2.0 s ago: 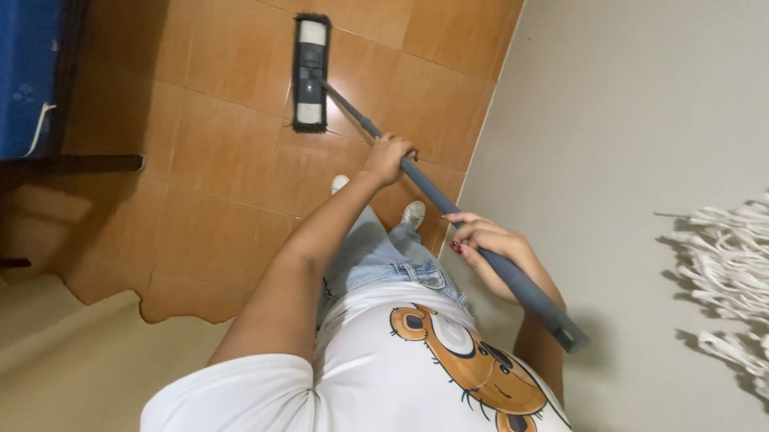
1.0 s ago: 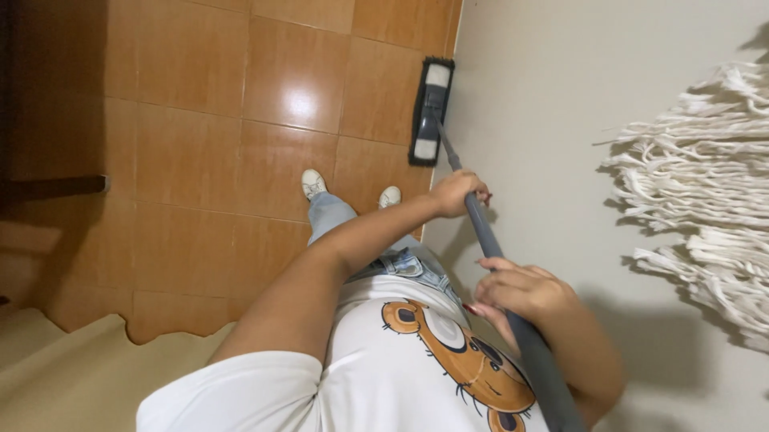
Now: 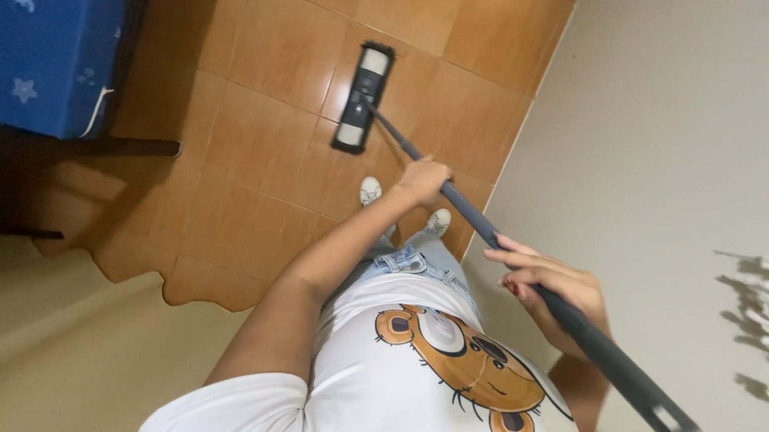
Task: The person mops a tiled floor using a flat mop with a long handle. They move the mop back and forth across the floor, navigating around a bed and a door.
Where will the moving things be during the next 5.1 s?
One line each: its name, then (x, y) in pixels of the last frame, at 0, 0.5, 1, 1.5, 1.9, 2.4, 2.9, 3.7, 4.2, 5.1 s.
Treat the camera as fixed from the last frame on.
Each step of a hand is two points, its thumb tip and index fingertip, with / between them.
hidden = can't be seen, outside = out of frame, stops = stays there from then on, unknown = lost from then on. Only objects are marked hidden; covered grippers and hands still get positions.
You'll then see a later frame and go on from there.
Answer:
flat mop with long gray handle: (416, 156) (332, 124) (464, 139) (476, 140) (347, 83) (203, 22) (400, 61) (517, 154) (298, 137) (354, 222)
left hand: (443, 194)/(449, 191) (366, 156)/(368, 144) (558, 172)/(549, 162) (541, 179)/(542, 176) (402, 110)/(401, 100) (278, 52)/(259, 53) (461, 107)/(454, 99) (582, 190)/(572, 192) (362, 143)/(361, 146) (396, 228)/(401, 225)
right hand: (511, 282)/(510, 284) (415, 206)/(412, 211) (736, 224)/(703, 216) outside/(762, 250) (545, 119)/(517, 132) (287, 40)/(299, 75) (628, 122)/(608, 163) outside (454, 184)/(441, 208) (499, 347)/(493, 360)

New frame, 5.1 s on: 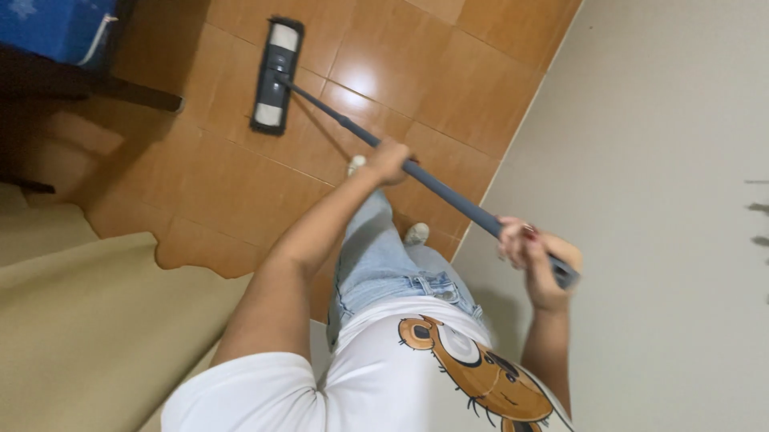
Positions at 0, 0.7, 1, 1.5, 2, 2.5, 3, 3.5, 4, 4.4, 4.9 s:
flat mop with long gray handle: (369, 138) (520, 249) (425, 228) (267, 218) (355, 278) (507, 404) (447, 360) (273, 292) (315, 312) (459, 379) (484, 402)
left hand: (409, 167)/(414, 166) (558, 293)/(568, 292) (469, 257)/(482, 251) (323, 218)/(326, 218) (403, 272)/(405, 272) (549, 398)/(559, 402) (488, 369)/(499, 369) (335, 280)/(340, 276) (374, 302)/(376, 301) (505, 402)/(507, 399) (523, 397)/(525, 394)
right hand: (533, 241)/(522, 263) outside outside (358, 340)/(364, 355) outside outside outside outside outside outside outside

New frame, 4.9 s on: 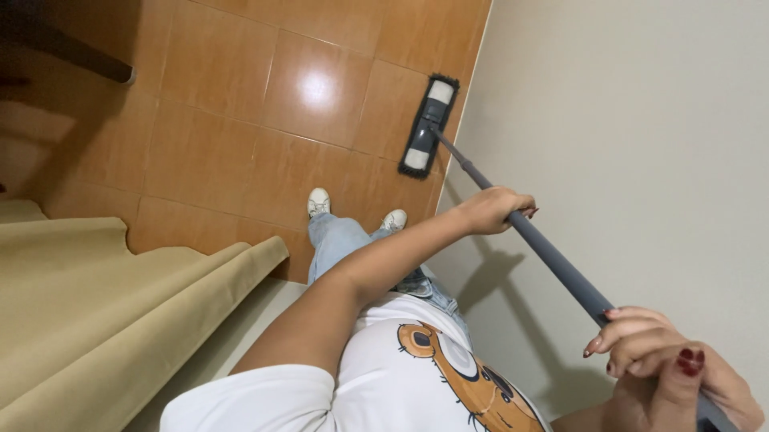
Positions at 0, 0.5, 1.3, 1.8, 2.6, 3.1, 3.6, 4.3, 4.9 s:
flat mop with long gray handle: (485, 185) (349, 139) (213, 85) (421, 147) (433, 130) outside outside outside outside
left hand: (528, 215)/(530, 213) (398, 173)/(407, 165) (280, 111)/(288, 108) (473, 194)/(483, 190) (465, 175)/(466, 175) (295, 58)/(309, 44) (285, 7)/(290, 2) (447, 37)/(459, 37) (369, 16)/(378, 11)
right hand: (698, 344)/(641, 361) (526, 238)/(494, 253) (301, 162)/(313, 191) (595, 278)/(558, 324) (600, 261)/(566, 272) (350, 58)/(346, 76) outside outside outside

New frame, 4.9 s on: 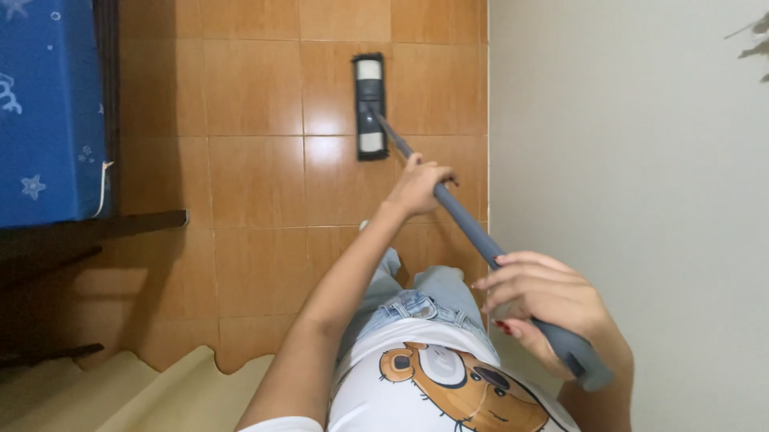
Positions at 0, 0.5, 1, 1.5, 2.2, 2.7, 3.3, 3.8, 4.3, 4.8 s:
flat mop with long gray handle: (412, 157) (282, 153) (344, 149) (454, 164) outside outside outside outside outside outside
left hand: (446, 194)/(452, 187) (322, 165)/(321, 156) (411, 179)/(399, 152) (493, 228)/(507, 210) (455, 88)/(440, 41) (484, 31)/outside (468, 62)/(477, 48) outside outside outside
right hand: (500, 317)/(505, 319) (371, 227)/(372, 235) (485, 237)/(480, 255) (641, 330)/(600, 342) (543, 24)/(525, 26) (509, 3)/(499, 5) (469, 45)/(468, 45) outside outside outside

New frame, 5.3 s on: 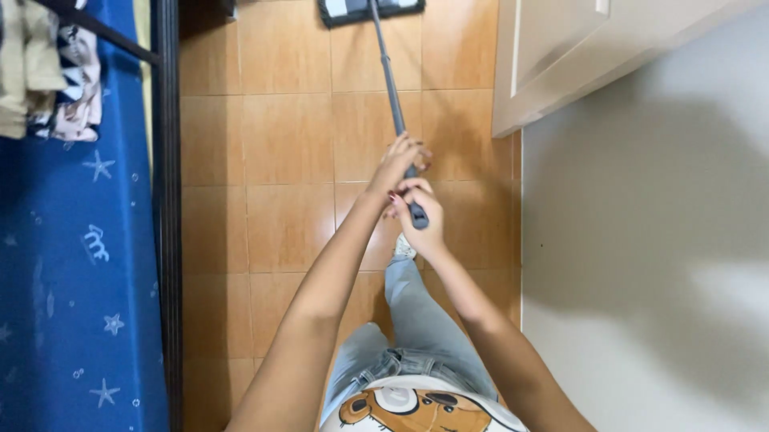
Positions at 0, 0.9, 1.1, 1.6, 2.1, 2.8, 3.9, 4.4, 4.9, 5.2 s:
flat mop with long gray handle: (392, 92) (468, 199) (450, 159) outside (405, 9) (476, 152) outside outside outside (480, 78)
left hand: (417, 150)/(431, 158) (562, 345)/(557, 336) (518, 303)/(514, 291) (441, 80)/(449, 74) (428, 114)/(434, 111) (515, 284)/(538, 278) (477, 87)/(487, 78) (473, 27)/(478, 24) (461, 110)/(471, 103) (504, 195)/(514, 184)
right hand: (398, 198)/(403, 209) (626, 382)/(588, 380) (549, 312)/(530, 331) (421, 47)/(421, 56) (400, 103)/(412, 114) (536, 295)/(520, 311) (453, 53)/(459, 68) outside (450, 84)/(449, 92) (504, 195)/(491, 197)

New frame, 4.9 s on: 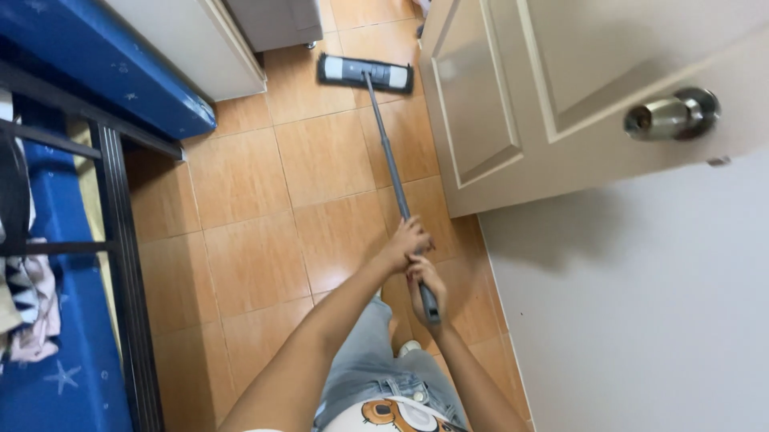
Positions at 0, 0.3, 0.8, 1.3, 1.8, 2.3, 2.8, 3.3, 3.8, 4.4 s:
flat mop with long gray handle: (393, 167) (436, 255) (488, 407) (456, 293) (430, 163) (460, 269) (517, 417) (467, 323) (378, 163) (393, 221)
left hand: (424, 254)/(431, 246) (482, 339)/(489, 327) outside (493, 378)/(498, 369) (460, 223)/(461, 219) (495, 342)/(501, 334) outside (537, 411)/(540, 398) (424, 220)/(429, 208) (436, 284)/(442, 272)
right hand: (413, 271)/(414, 279) (486, 380)/(475, 380) outside (520, 427)/(506, 421) (465, 240)/(460, 245) (514, 381)/(513, 388) outside outside (429, 235)/(421, 231) (445, 319)/(444, 318)

